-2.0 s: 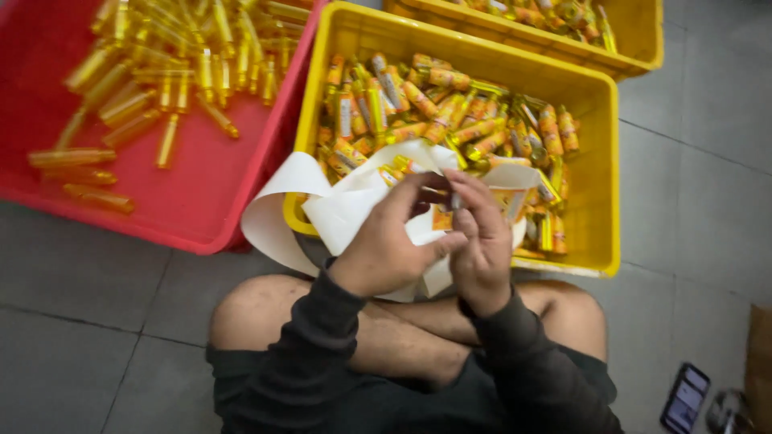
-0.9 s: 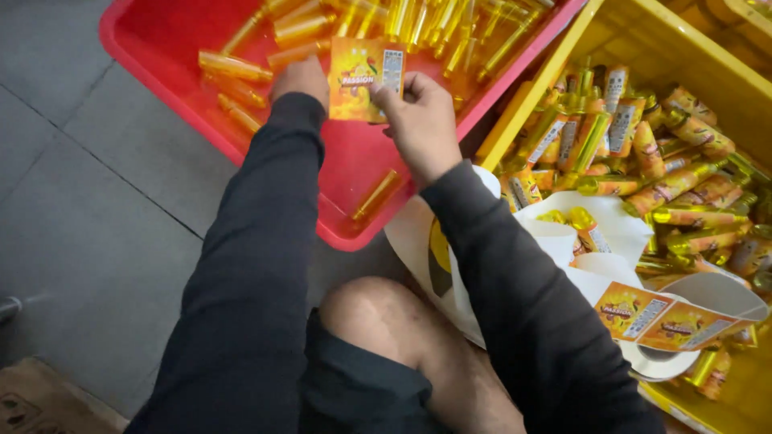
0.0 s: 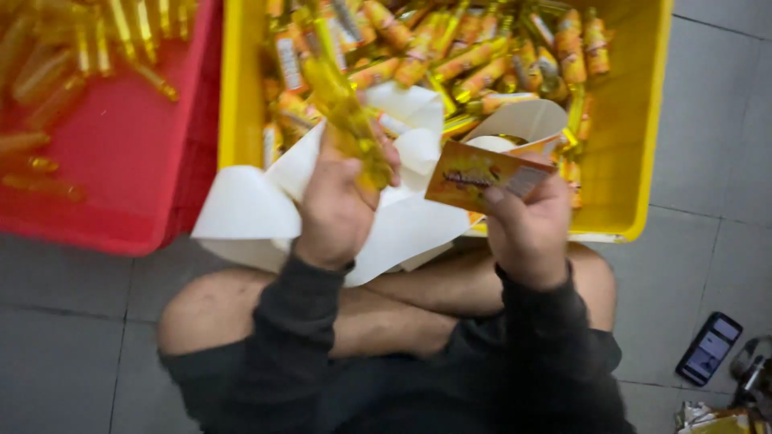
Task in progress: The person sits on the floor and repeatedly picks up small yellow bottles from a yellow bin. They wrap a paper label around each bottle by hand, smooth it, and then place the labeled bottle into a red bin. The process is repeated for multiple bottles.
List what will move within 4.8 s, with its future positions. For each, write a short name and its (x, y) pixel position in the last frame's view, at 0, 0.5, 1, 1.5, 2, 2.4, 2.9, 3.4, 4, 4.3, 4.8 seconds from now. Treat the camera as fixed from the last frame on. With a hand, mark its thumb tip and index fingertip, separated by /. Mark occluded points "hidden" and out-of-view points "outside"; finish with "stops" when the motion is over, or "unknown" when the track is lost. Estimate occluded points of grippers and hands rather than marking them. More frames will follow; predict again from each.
orange paper label: (485, 178) (463, 169) (481, 171) (453, 177) (445, 180) (439, 181) (439, 181) (438, 177) (435, 173) stops
small yellow bottle: (346, 118) (413, 148) (409, 140) (410, 160) (403, 153) (404, 159) (411, 156) (410, 157) (415, 155) (417, 155) (412, 160)
left hand: (356, 162)/(353, 106) (404, 165)/(401, 132) (411, 153)/(409, 120) (400, 165)/(406, 138) (391, 159)/(393, 131) (389, 162)/(392, 135) (397, 160)/(404, 133) (396, 159)/(405, 132) (396, 159)/(406, 130) (429, 179)/(405, 136) (421, 162)/(395, 138)
right hand: (489, 199)/(506, 170) (469, 168)/(472, 156) (484, 172)/(486, 152) (466, 173)/(463, 162) (447, 177)/(449, 169) (444, 177)/(446, 171) (442, 175)/(444, 169) (439, 174)/(440, 167) (439, 167)/(439, 166) (449, 161)/(447, 166) (446, 163)/(446, 175)

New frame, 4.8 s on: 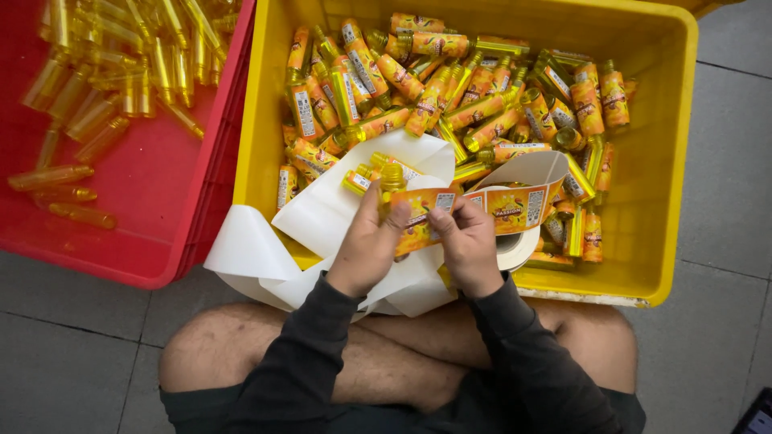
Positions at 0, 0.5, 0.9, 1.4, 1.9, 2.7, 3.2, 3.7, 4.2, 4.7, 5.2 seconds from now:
left hand: (402, 209)/(387, 180) (389, 200)/(399, 183) (397, 206)/(405, 190) (391, 202)/(404, 192) (411, 215)/(408, 187) (418, 219)/(412, 184) (395, 201)/(409, 185) (428, 233)/(420, 195) (423, 226)/(417, 196) (429, 239)/(416, 193) (425, 241)/(414, 194)

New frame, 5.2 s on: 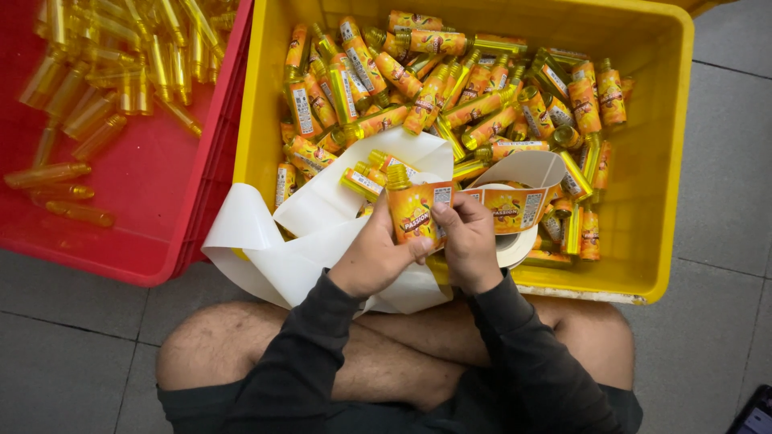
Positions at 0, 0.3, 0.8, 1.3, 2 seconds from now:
small yellow bottle: (408, 210) (410, 212) (397, 213) (393, 210) (387, 212)
left hand: (426, 241)/(415, 193) (428, 261)/(412, 187) (407, 208)/(415, 196) (407, 218)/(408, 197) (390, 204)/(398, 189)
right hand: (438, 203)/(435, 211) (442, 202)/(435, 208) (428, 208)/(423, 214) (429, 209)/(425, 218) (422, 211)/(420, 219)

